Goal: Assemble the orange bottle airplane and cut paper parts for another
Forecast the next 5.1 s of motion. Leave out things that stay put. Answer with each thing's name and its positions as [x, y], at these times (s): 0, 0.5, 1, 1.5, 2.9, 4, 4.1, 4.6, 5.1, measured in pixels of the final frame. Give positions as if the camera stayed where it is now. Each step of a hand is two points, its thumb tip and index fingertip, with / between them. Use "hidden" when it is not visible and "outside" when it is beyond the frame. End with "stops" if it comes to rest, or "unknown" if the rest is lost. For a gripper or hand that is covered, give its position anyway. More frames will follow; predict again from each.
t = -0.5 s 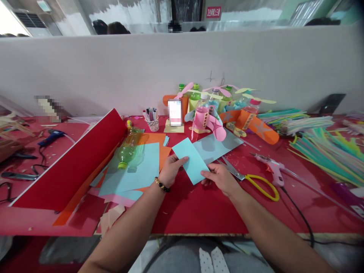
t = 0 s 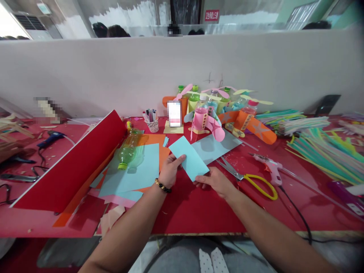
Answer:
folded light blue paper piece: [189, 159] [189, 158] [190, 161] [190, 160] [192, 163] [195, 170] [195, 170] [193, 165] [191, 165]
blue bottle airplane with star wings: [239, 105] [239, 105] [239, 105] [239, 105] hidden [219, 193] [218, 193] [215, 195] [214, 195]
left hand: [186, 156]/[186, 157] [185, 156]/[185, 158] [187, 158]/[188, 157] [187, 158]/[187, 157] [190, 158]/[190, 158] [192, 166]/[195, 164] [192, 166]/[195, 164] [191, 162]/[192, 157] [190, 161]/[190, 157]
right hand: [195, 178]/[195, 178] [193, 179]/[196, 185] [201, 167]/[206, 177] [202, 166]/[206, 177] unknown

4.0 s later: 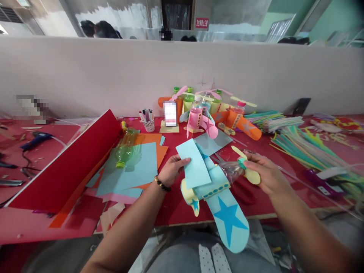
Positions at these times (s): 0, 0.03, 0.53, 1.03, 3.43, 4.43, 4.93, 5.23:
blue bottle airplane with star wings: [215, 182] [215, 182] [212, 184] [210, 185] [254, 119] stops
left hand: [191, 159]/[193, 158] [191, 159]/[193, 158] [189, 156]/[189, 153] [188, 155]/[188, 153] [187, 154]/[187, 153] [189, 156]/[188, 154] stops
right hand: [244, 162]/[242, 158] [244, 163]/[242, 160] [244, 168]/[243, 165] [243, 170]/[242, 167] [254, 102]/[264, 104] [245, 184]/[239, 173] [244, 187]/[242, 175] [245, 187]/[243, 177]

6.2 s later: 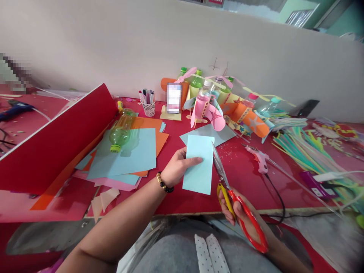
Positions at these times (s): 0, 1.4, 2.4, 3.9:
folded light blue paper piece: [198, 165] [195, 164] [198, 169] [199, 173]
scissors with red and yellow handles: [229, 193] [218, 174] [238, 203] [235, 201]
left hand: [203, 159]/[203, 154] [198, 150]/[198, 151] [202, 157]/[201, 157] [205, 161]/[205, 160]
right hand: [234, 199]/[223, 200] [203, 184]/[210, 179] [243, 215]/[232, 210] [241, 208]/[229, 213]

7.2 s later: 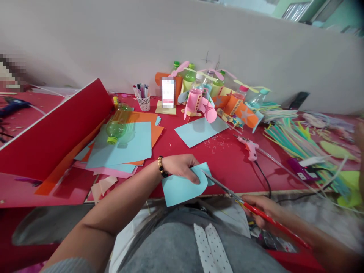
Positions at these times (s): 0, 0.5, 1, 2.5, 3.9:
folded light blue paper piece: [185, 187] [188, 192] [191, 196] [199, 165] [198, 160]
scissors with red and yellow handles: [243, 203] [249, 206] [254, 209] [249, 184] [227, 182]
left hand: [199, 186]/[202, 184] [204, 193]/[207, 192] [207, 198]/[210, 197] [210, 151]/[208, 153] [203, 146]/[198, 149]

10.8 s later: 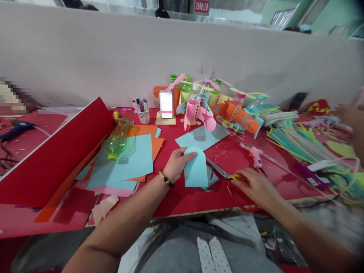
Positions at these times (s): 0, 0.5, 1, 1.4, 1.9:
folded light blue paper piece: [196, 168] [202, 159] [206, 160] [208, 157] [212, 173]
left hand: [198, 153]/[197, 155] [202, 157]/[202, 154] [206, 169]/[205, 164] [198, 152]/[199, 158] [206, 166]/[202, 167]
right hand: [232, 180]/[232, 176] [207, 154]/[210, 158] [216, 152]/[219, 156] [223, 154]/[224, 155] [219, 156]/[214, 153]

